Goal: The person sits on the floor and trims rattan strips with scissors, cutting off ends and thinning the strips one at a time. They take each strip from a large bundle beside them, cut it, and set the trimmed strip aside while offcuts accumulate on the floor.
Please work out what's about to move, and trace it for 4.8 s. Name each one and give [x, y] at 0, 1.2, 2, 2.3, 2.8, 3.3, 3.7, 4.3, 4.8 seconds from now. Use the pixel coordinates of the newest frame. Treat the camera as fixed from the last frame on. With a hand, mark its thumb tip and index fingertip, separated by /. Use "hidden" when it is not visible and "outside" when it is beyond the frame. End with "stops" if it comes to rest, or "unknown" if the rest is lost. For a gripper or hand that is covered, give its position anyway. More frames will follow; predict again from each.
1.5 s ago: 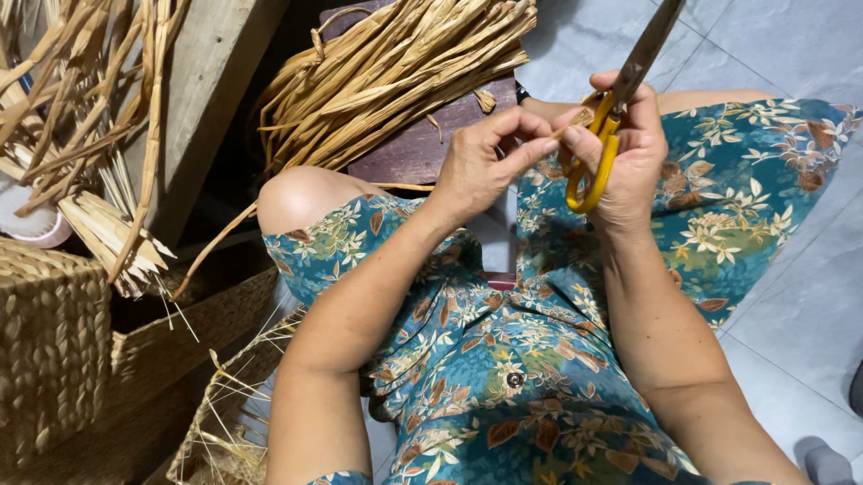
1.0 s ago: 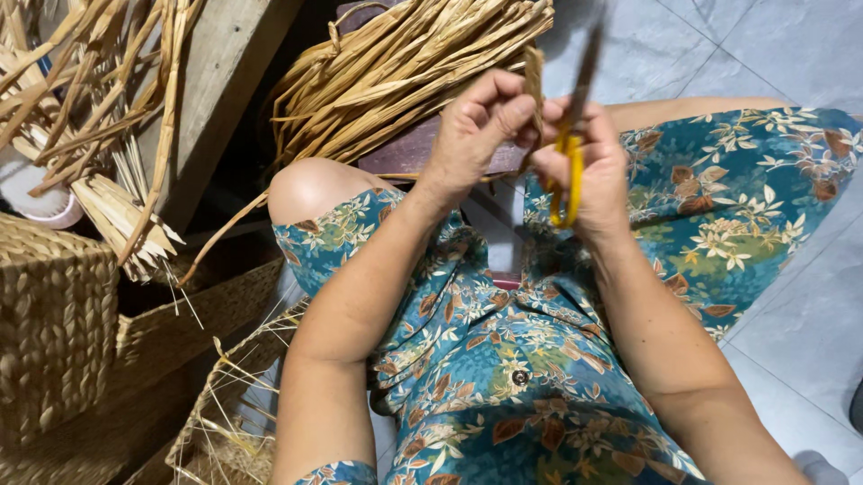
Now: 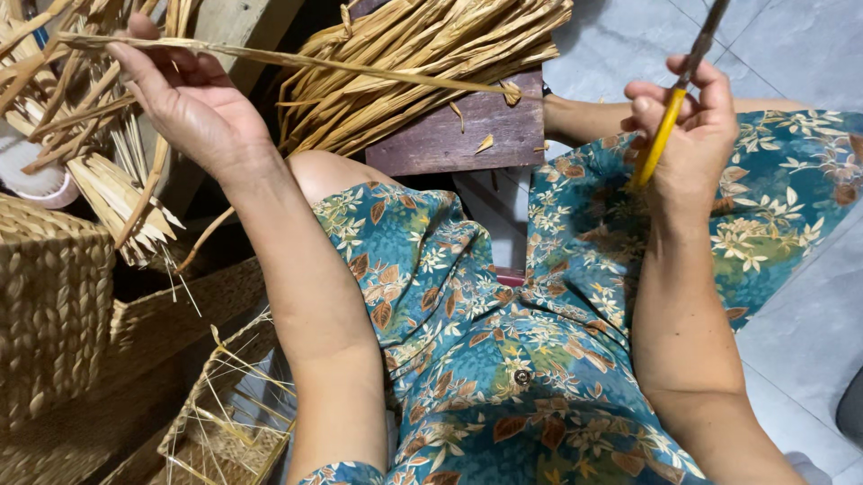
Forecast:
yellow-handled scissors: [680, 89] [511, 160] [506, 164] [518, 160] [533, 155] [569, 129] [649, 96] [606, 115] [568, 138]
dried rattan strip: [303, 62] [283, 65] hidden hidden hidden hidden hidden hidden hidden
dried rattan strip: hidden hidden hidden hidden hidden [501, 60] [440, 167] [499, 180] [495, 173]
left hand: [116, 58]/[126, 28] [110, 46]/[121, 18] [80, 15]/[74, 19] unknown
right hand: [637, 99]/[673, 65] [506, 138]/[496, 159] [497, 147]/[489, 163] [506, 144]/[499, 158] [524, 135]/[513, 147] [557, 112]/[552, 115] [599, 102]/[624, 83] [561, 137]/[592, 92] [521, 169]/[566, 97]

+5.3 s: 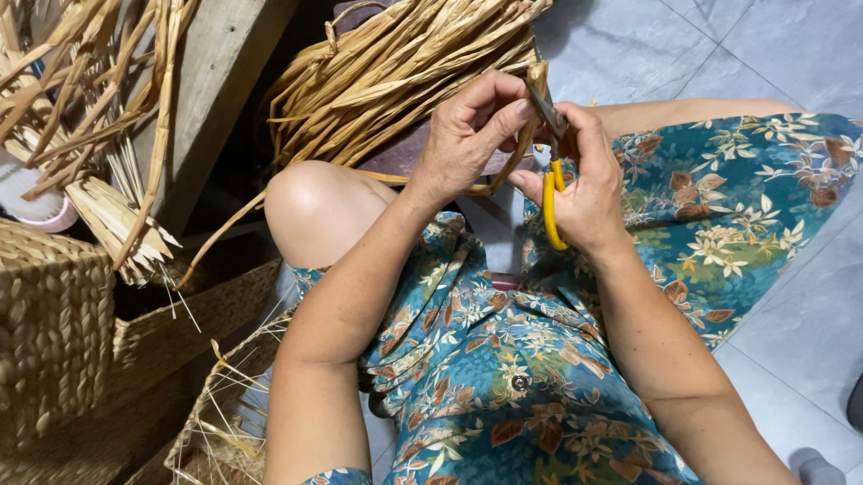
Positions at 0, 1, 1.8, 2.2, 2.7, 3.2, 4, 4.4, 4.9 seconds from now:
yellow-handled scissors: [556, 148] [575, 144] [544, 141] [542, 141] [552, 143] [557, 142] [736, 109] [786, 123] [603, 130]
dried rattan strip: [485, 187] [486, 184] [485, 179] [486, 178] [487, 184] [493, 183] [524, 139] [556, 94] [444, 81]
left hand: [524, 108]/[530, 103] [518, 100]/[528, 90] [511, 95]/[509, 90] [508, 93]/[512, 90] [513, 95]/[516, 91] [526, 110]/[530, 103] [563, 164]/[571, 183] [351, 20]/[372, 1] [460, 93]/[467, 72]
right hand: [506, 174]/[556, 106] [525, 159]/[570, 113] [501, 175]/[551, 103] [497, 176]/[547, 104] [512, 166]/[548, 105] [517, 161]/[548, 113] [695, 97]/[727, 71] [757, 106]/[775, 68] [568, 157]/[588, 101]

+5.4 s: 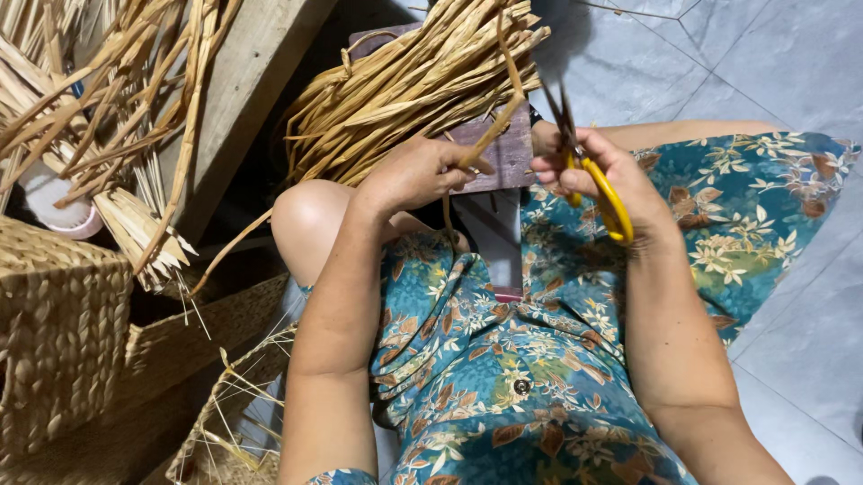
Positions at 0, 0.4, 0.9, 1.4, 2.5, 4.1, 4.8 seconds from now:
yellow-handled scissors: [577, 159] [562, 149] [576, 156] [610, 139] [563, 134] stops
dried rattan strip: [488, 136] [532, 147] [484, 109] [498, 128] [483, 68] hidden hidden
left hand: [468, 181]/[488, 170] [504, 194]/[521, 152] [480, 120]/[487, 106] [481, 140]/[491, 129] [420, 51]/[431, 23] unknown
right hand: [558, 174]/[555, 138] [529, 174]/[541, 137] [542, 170]/[555, 135] [581, 148]/[589, 124] [529, 160]/[546, 122] [541, 153]/[561, 118] [538, 155]/[555, 119]

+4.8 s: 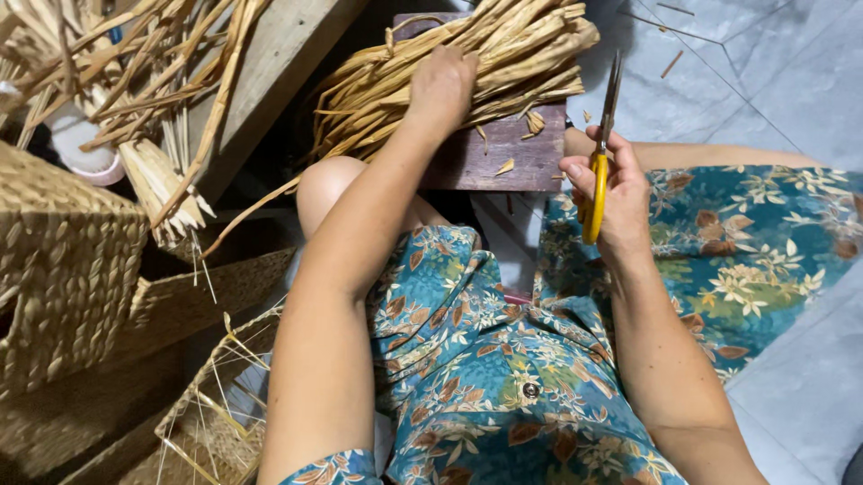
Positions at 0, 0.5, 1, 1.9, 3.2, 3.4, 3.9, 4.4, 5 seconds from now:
yellow-handled scissors: [601, 148] [678, 138] [613, 163] [618, 156] [590, 178] [589, 179] [589, 183] [596, 181] [601, 174]
dried rattan strip: [425, 101] [551, 173] [454, 190] [505, 209] [503, 203] [504, 204] stops
left hand: [468, 74]/[469, 68] [541, 175]/[534, 171] [597, 158]/[597, 135] [575, 142]/[578, 128] [560, 124]/[559, 123] [564, 126]/[562, 124] [568, 128]/[565, 126] [576, 140]/[572, 137] [576, 141]/[576, 129]
right hand: [572, 165]/[593, 131] [637, 151]/[667, 116] [574, 177]/[603, 143] [580, 175]/[598, 137] [545, 195]/[589, 134] [545, 196]/[584, 143] [550, 196]/[578, 150] [560, 190]/[583, 152] [561, 190]/[584, 155]

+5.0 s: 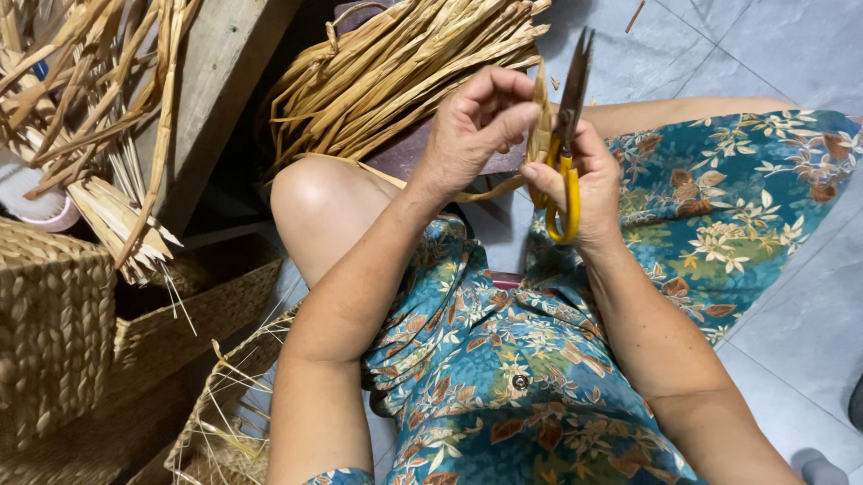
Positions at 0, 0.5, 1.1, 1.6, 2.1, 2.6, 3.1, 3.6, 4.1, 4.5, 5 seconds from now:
yellow-handled scissors: [564, 145] [620, 117] [626, 98] [635, 97] [655, 96] [666, 101] [654, 97] [605, 145] [600, 149] [622, 131] [784, 118]
dried rattan strip: [472, 197] [488, 191] [496, 196] [496, 197] [531, 150] [552, 147] [548, 142] [514, 109] [514, 113] [524, 119] [531, 139]
left hand: [532, 115]/[531, 102] [544, 140]/[539, 129] [547, 152]/[542, 140] [552, 154]/[548, 139] [553, 157]/[544, 141] [551, 151]/[560, 142] [549, 144]/[552, 138] [511, 115]/[509, 114] [514, 119]/[508, 121] [528, 130]/[524, 129] [567, 173]/[580, 194]
right hand: [525, 168]/[544, 128] [568, 138]/[601, 90] [578, 129]/[606, 83] [590, 123]/[615, 76] [604, 118]/[636, 72] [612, 126]/[645, 71] [597, 123]/[629, 82] [565, 174]/[581, 119] [565, 177]/[576, 132] [576, 147]/[600, 110] [765, 110]/[784, 93]

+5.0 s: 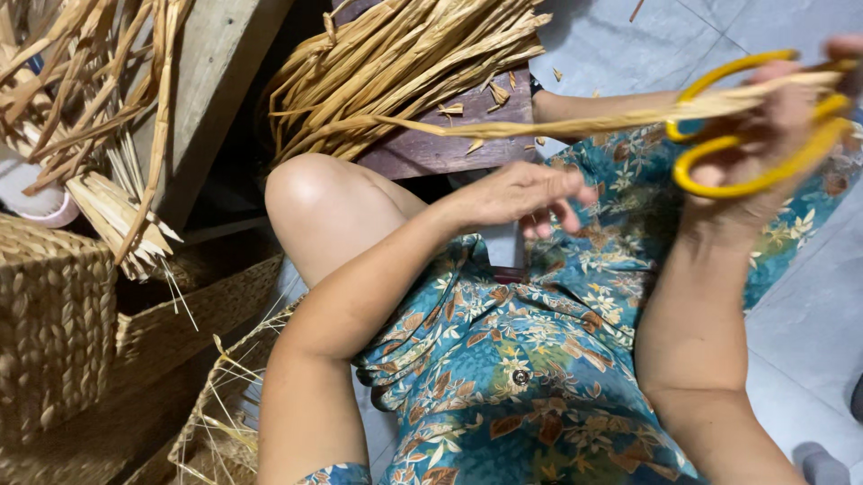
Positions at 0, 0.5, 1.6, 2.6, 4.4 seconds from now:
yellow-handled scissors: [796, 105] [809, 150] [640, 106] [491, 189] [606, 105]
dried rattan strip: [533, 129] [554, 154] [482, 174] [436, 100] hidden
left hand: [569, 164]/[583, 185] [281, 3]/outside [484, 107]/[508, 88] [404, 36]/[470, 59] outside
right hand: [776, 96]/[796, 78] outside/[855, 161] [600, 132]/[620, 75] [459, 191]/[467, 138] [562, 108]/[599, 61]

